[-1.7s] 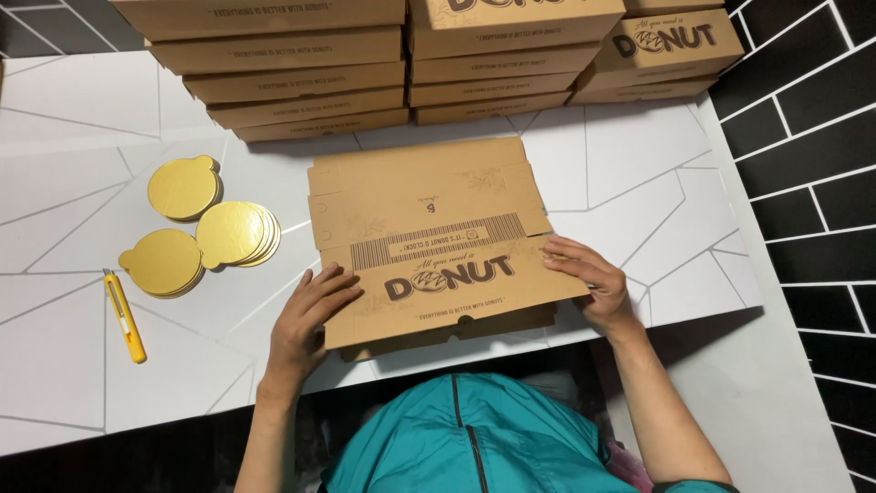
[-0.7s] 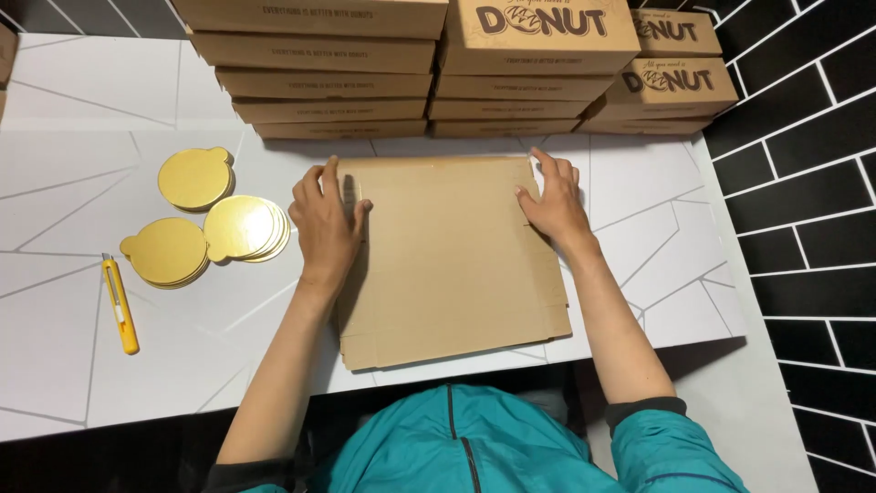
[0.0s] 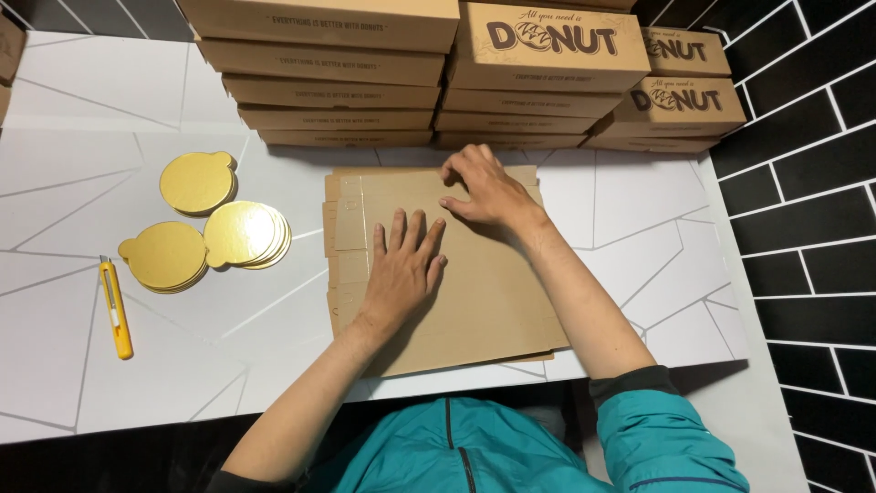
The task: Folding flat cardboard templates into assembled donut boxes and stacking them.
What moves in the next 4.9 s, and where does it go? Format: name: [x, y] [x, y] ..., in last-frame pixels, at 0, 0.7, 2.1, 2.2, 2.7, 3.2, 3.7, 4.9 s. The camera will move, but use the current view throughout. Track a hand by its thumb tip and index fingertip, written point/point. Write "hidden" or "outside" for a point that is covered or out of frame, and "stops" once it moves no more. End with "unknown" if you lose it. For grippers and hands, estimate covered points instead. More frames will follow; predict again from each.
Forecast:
left hand: [442, 253]/[442, 222] [445, 257]/[430, 219] [418, 226]/[403, 188] [436, 235]/[437, 191] [374, 225]/[343, 193] [377, 227]/[367, 192] [386, 250]/[368, 202] [435, 279]/[423, 275]
right hand: [443, 207]/[446, 178] [445, 213]/[435, 191] [479, 220]/[488, 186] [442, 230]/[439, 190] [508, 226]/[519, 191] [489, 226]/[490, 189] [499, 219]/[508, 176] [486, 235]/[454, 206]

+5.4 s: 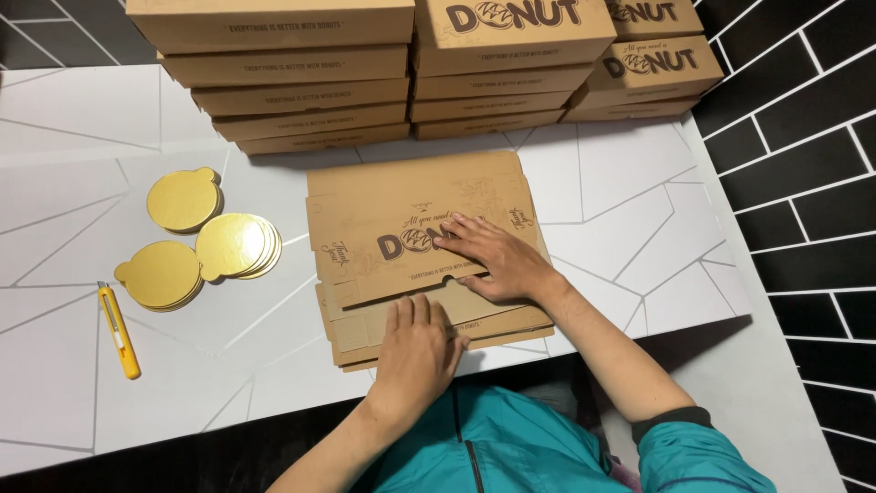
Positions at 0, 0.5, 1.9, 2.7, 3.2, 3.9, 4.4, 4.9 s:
left hand: [467, 335]/[433, 314] [421, 245]/[422, 209] [422, 258]/[416, 214] [394, 256]/[391, 214] [393, 254]/[372, 220] [391, 302]/[335, 228] [306, 268]/[319, 197] [368, 252]/[345, 202]
right hand: [455, 279]/[434, 237] [423, 239]/[416, 204] [432, 259]/[420, 214] [446, 250]/[435, 210] [453, 239]/[462, 203] [492, 288]/[509, 203] [533, 230]/[533, 169] [500, 210]/[509, 168]

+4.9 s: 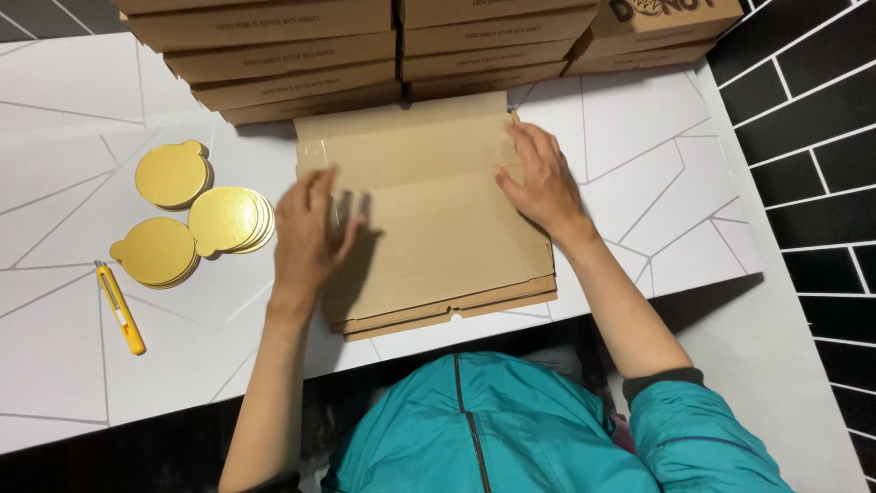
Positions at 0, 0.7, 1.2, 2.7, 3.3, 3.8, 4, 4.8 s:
flat cardboard donut box template: [427, 212] [418, 196] stops
left hand: [361, 221]/[333, 168] [418, 288]/[412, 279] [407, 270]/[419, 257] [424, 303]/[417, 257] [387, 302]/[366, 258] [361, 311]/[342, 267] [436, 301]/[420, 253] [366, 299]/[350, 239]
right hand: [497, 172]/[505, 126] [467, 279]/[463, 263] [464, 255]/[446, 241] [451, 301]/[444, 255] [483, 283]/[490, 231] [514, 270]/[523, 226] [440, 288]/[439, 239] [527, 263]/[527, 250]

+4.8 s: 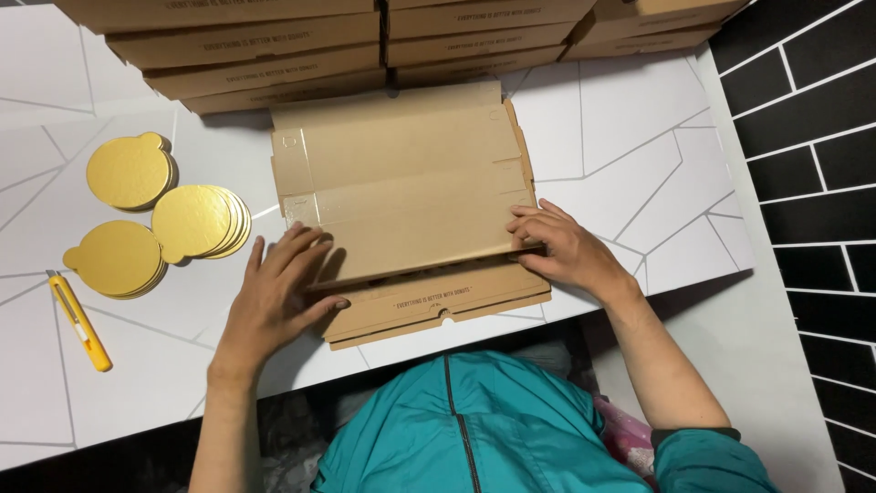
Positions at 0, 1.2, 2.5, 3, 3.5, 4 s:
left hand: [350, 306]/[331, 242] [321, 227]/[292, 222] [336, 287]/[325, 239] [400, 274]/[397, 227] [378, 275]/[338, 232] [386, 279]/[325, 236]
right hand: [519, 263]/[520, 250] [503, 198]/[526, 178] [481, 250]/[483, 202] [418, 276]/[408, 225] [511, 229]/[525, 189] [503, 231]/[511, 194]

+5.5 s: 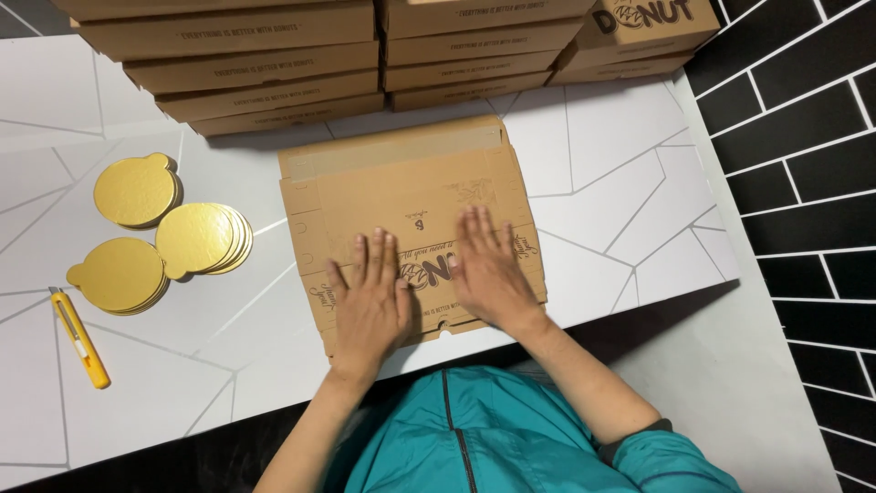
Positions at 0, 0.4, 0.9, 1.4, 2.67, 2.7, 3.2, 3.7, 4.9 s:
flat cardboard donut box template: [405, 201] [404, 197] [409, 198] [419, 242] [413, 244] stops
left hand: [401, 283]/[392, 236] [346, 292]/[333, 249] [323, 266]/[290, 241] [310, 288]/[317, 293] [462, 168]/[463, 136] [463, 168]/[465, 136] [470, 173]/[465, 144] [468, 173]/[464, 144] [471, 182]/[475, 154]
right hand: [449, 258]/[457, 218] [487, 256]/[492, 216] [513, 219]/[531, 189] [555, 253]/[522, 246] [485, 163]/[469, 136] [485, 164]/[470, 137] [479, 181]/[481, 146] [479, 180]/[479, 148] [510, 188]/[514, 163]

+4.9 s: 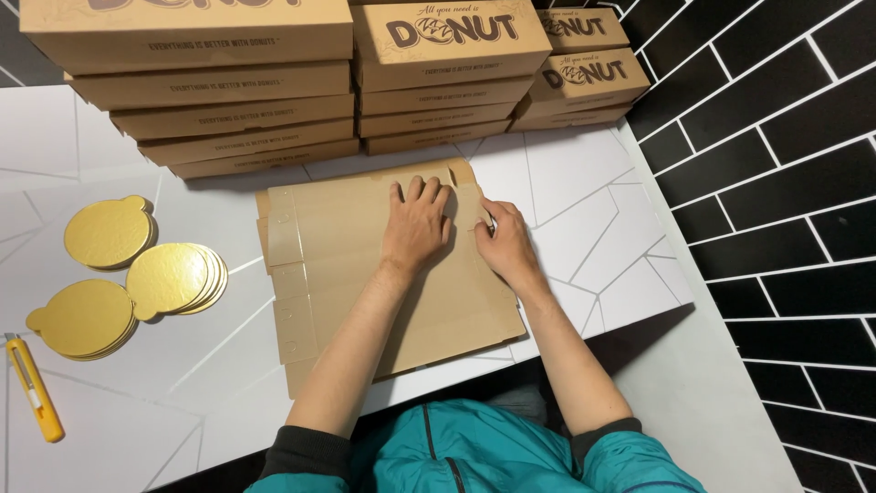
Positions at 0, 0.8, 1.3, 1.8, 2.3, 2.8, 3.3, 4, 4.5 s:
left hand: [444, 218]/[447, 193] [441, 234]/[443, 204] [443, 227]/[443, 203] [444, 228]/[443, 203] [441, 227]/[443, 204] [441, 229]/[442, 202] [446, 235]/[445, 207] [464, 263]/[456, 226] [456, 272]/[453, 227]
right hand: [480, 222]/[482, 200] [449, 222]/[441, 211] [452, 247]/[458, 221] [449, 222]/[451, 196] [456, 233]/[458, 204] [468, 253]/[462, 223] [499, 258]/[494, 236] [503, 242]/[489, 226] [478, 256]/[463, 233]

